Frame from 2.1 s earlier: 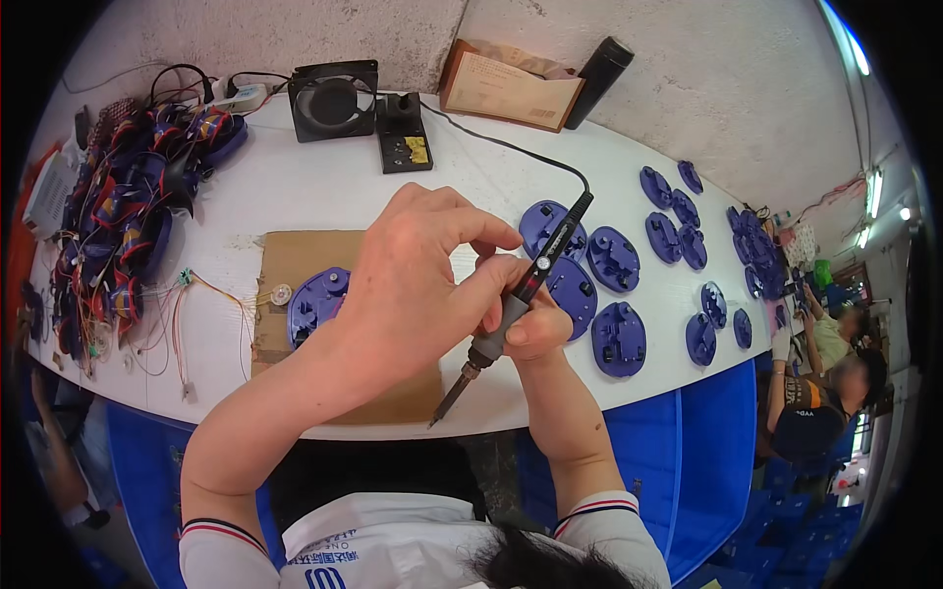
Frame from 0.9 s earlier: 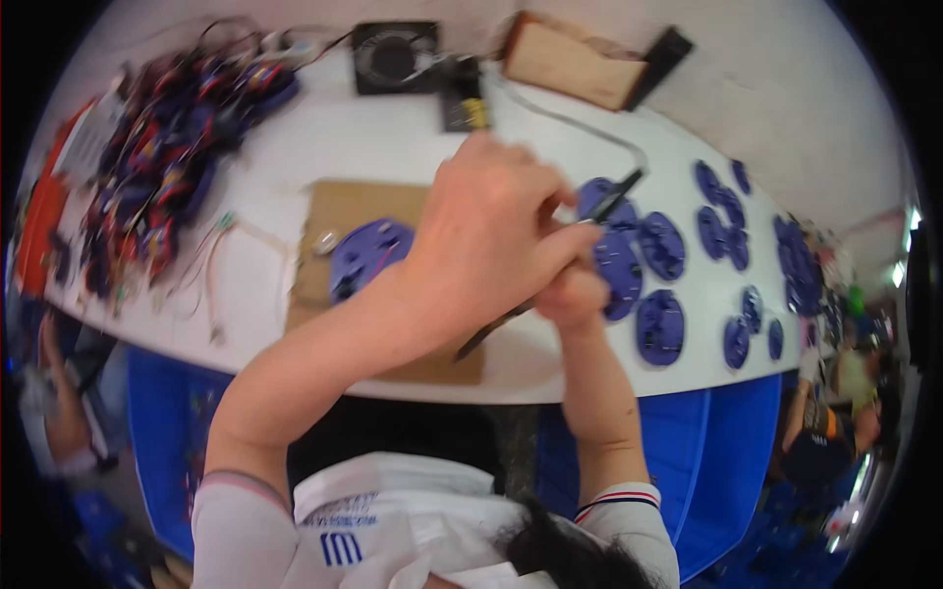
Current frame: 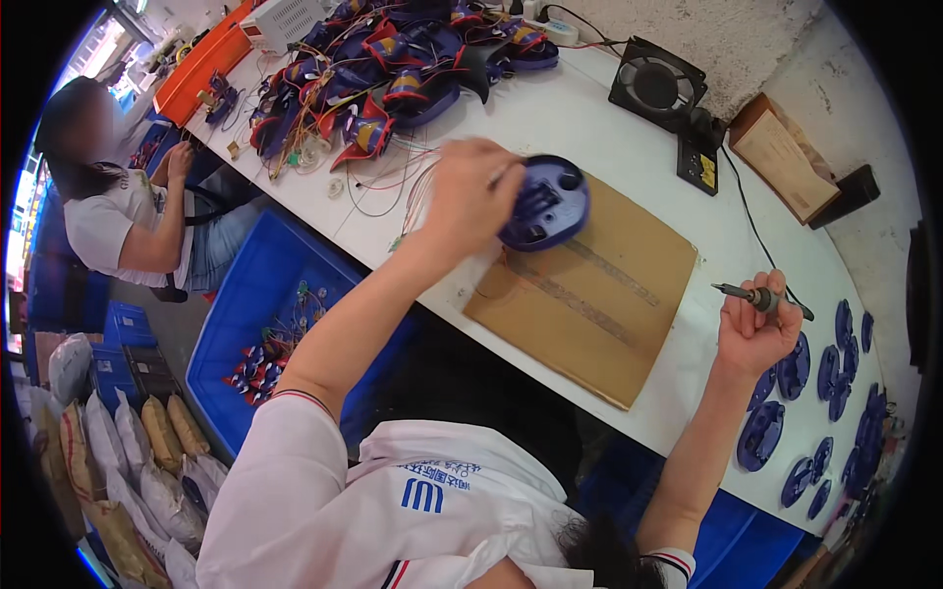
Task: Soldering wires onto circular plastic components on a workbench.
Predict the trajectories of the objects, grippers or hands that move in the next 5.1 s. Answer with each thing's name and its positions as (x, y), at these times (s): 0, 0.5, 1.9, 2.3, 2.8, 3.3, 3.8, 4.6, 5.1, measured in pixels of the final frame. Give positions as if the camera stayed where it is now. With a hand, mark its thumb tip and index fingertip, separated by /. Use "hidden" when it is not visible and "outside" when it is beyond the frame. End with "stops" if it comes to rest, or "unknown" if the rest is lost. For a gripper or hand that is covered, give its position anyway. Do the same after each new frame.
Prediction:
soldering iron with grey grip: (763, 299) (753, 298) (803, 235) (791, 275) (761, 281) (716, 273) (716, 274) (712, 275) (713, 281)
round purple plastic base: (544, 203) (419, 109) (419, 109) (419, 109) (419, 109) (419, 109) hidden hidden hidden
purple and red toy figure with wires: (364, 134) (444, 134) hidden (401, 95) (401, 95) (401, 95) hidden hidden hidden
round purple plastic base: (762, 384) (762, 384) (780, 372) (673, 312) (605, 281) (598, 280) stops
left hand: (517, 173)/(510, 148) (466, 154)/(430, 106) (753, 399)/(768, 359) (628, 341)/(681, 278) (582, 326)/(610, 232) (427, 119)/(328, 93) (430, 93)/(355, 64) (480, 21)/outside (489, 67)/(452, 27)
right hand: (781, 299)/(776, 293) (773, 300)/(767, 291) (819, 239)/(814, 229) (806, 284)/(801, 269) (766, 279)/(764, 269) (733, 270)/(724, 254) (739, 271)/(729, 257) (730, 272)/(723, 258) (731, 280)/(722, 266)

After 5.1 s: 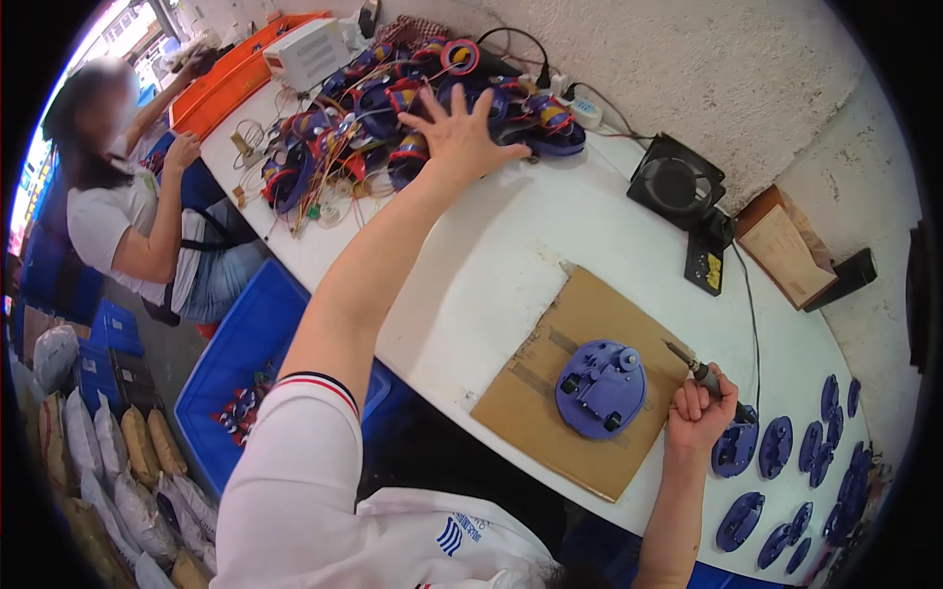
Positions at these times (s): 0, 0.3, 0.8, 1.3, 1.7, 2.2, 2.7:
soldering iron with grey grip: (709, 378) (726, 372) (731, 362) (717, 362) (709, 360) (713, 372) (719, 375)
purple and red toy figure with wires: hidden hidden hidden (235, 405) (179, 405) (443, 223) (390, 231)
left hand: (519, 146)/(487, 98) (297, 255)/(289, 246) (312, 412)/(297, 404) (252, 406)/(240, 411) (153, 405)/(219, 338) (448, 203)/(544, 130) (508, 350)/(523, 337)
right hand: (725, 377)/(719, 365) (739, 369)/(726, 364) (740, 360)/(728, 357) (706, 328)/(696, 329) (711, 343)/(701, 344) (726, 366)/(718, 362) (734, 376)/(726, 366)

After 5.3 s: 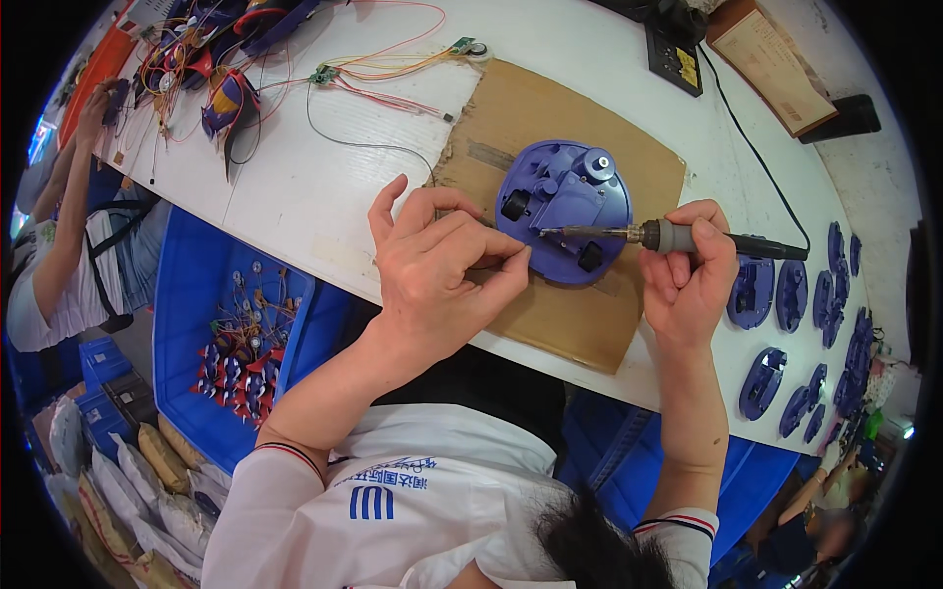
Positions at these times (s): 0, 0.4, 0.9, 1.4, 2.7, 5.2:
soldering iron with grey grip: hidden (675, 237) (672, 237) (669, 237) (713, 221) hidden
left hand: (505, 249)/(503, 263) (508, 250)/(508, 256) (509, 249)/(508, 257) (510, 250)/(508, 260) (459, 80)/(452, 57) (560, 202)/(564, 208)

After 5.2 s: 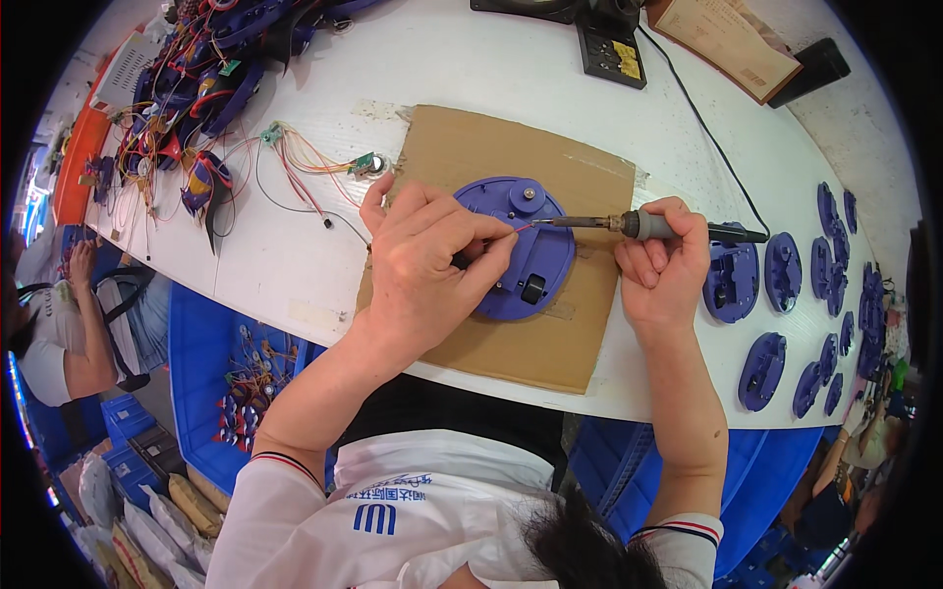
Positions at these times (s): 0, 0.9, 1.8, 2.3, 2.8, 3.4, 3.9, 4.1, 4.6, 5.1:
soldering iron with grey grip: hidden hidden (613, 187) (606, 184) (606, 183) (601, 178) (630, 187) (612, 167) (687, 203) (704, 209)
round purple plastic base: (511, 247) (511, 247) (511, 247) (511, 247) (511, 247) (511, 247) (508, 234) (476, 217) (390, 179) (418, 171)
purple and red toy figure with wires: (206, 187) (206, 187) (206, 187) (206, 187) (206, 187) (206, 187) (206, 187) (206, 187) (206, 187) (222, 169)
left hand: (497, 237)/(499, 244) (445, 223)/(447, 221) unknown

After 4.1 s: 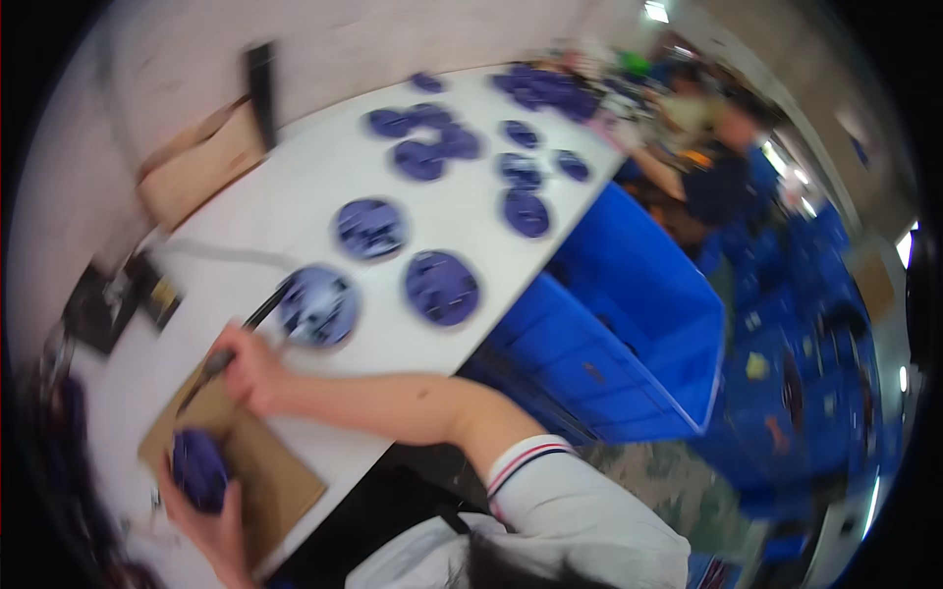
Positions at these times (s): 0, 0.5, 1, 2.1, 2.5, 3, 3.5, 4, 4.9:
soldering iron with grey grip: (218, 362) (260, 322) (287, 296) (268, 317) (275, 316) (276, 322) (252, 345) (244, 359) (230, 356)
round purple plastic base: (199, 470) (172, 483) (177, 469) (160, 474) hidden hidden hidden hidden hidden
purple and red toy figure with wires: hidden (134, 579) (130, 559) (130, 502) hidden hidden hidden hidden hidden
round purple plastic base: (317, 306) (317, 306) (317, 306) (317, 306) (317, 306) (317, 306) (317, 306) (297, 317) (314, 327)
left hand: (219, 495)/(168, 458) (153, 519)/(136, 516) (132, 538)/(119, 550) (181, 489)/(118, 473) unknown
right hand: (228, 337)/(232, 351) (258, 303)/(252, 314) (281, 281)/(277, 292) (268, 296)/(271, 310) (275, 296)/(266, 302) (276, 301)/(266, 309) (250, 329)/(252, 339) (301, 326)/(300, 336) (237, 319)/(233, 331)

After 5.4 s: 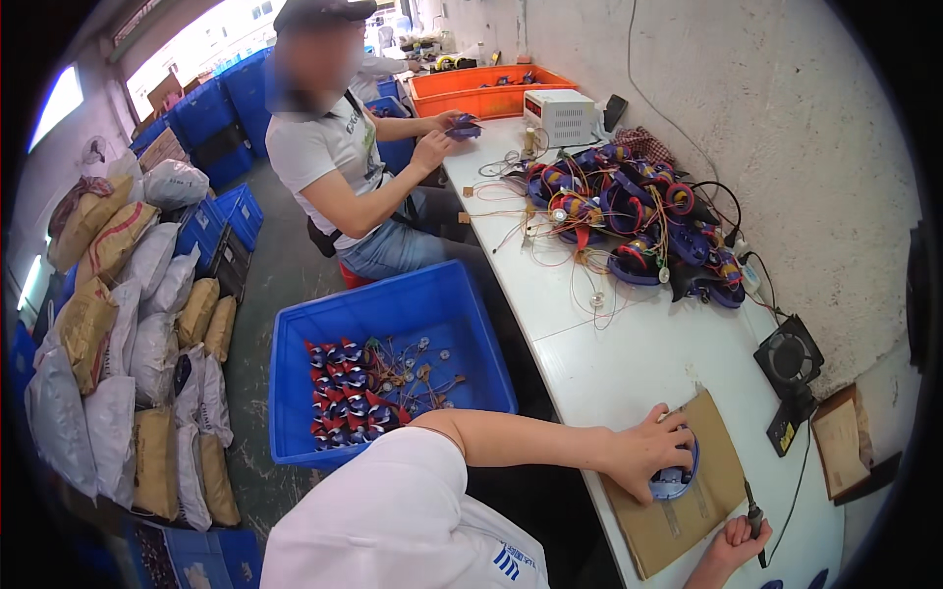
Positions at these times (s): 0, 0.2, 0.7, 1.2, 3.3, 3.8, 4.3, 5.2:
soldering iron with grey grip: (754, 520) (755, 526) (753, 524) (753, 524) hidden hidden (742, 495) (742, 495)
round purple plastic base: (670, 462) (674, 469) (663, 460) (675, 472) (658, 438) stops
left hand: (643, 495)/(682, 465) (651, 507)/(697, 462) (632, 500)/(680, 424) (644, 496)/(689, 433) unknown
right hand: (755, 498)/(748, 501) (755, 496)/(747, 503) (763, 523)/(760, 519) (762, 523)/(760, 516) unknown

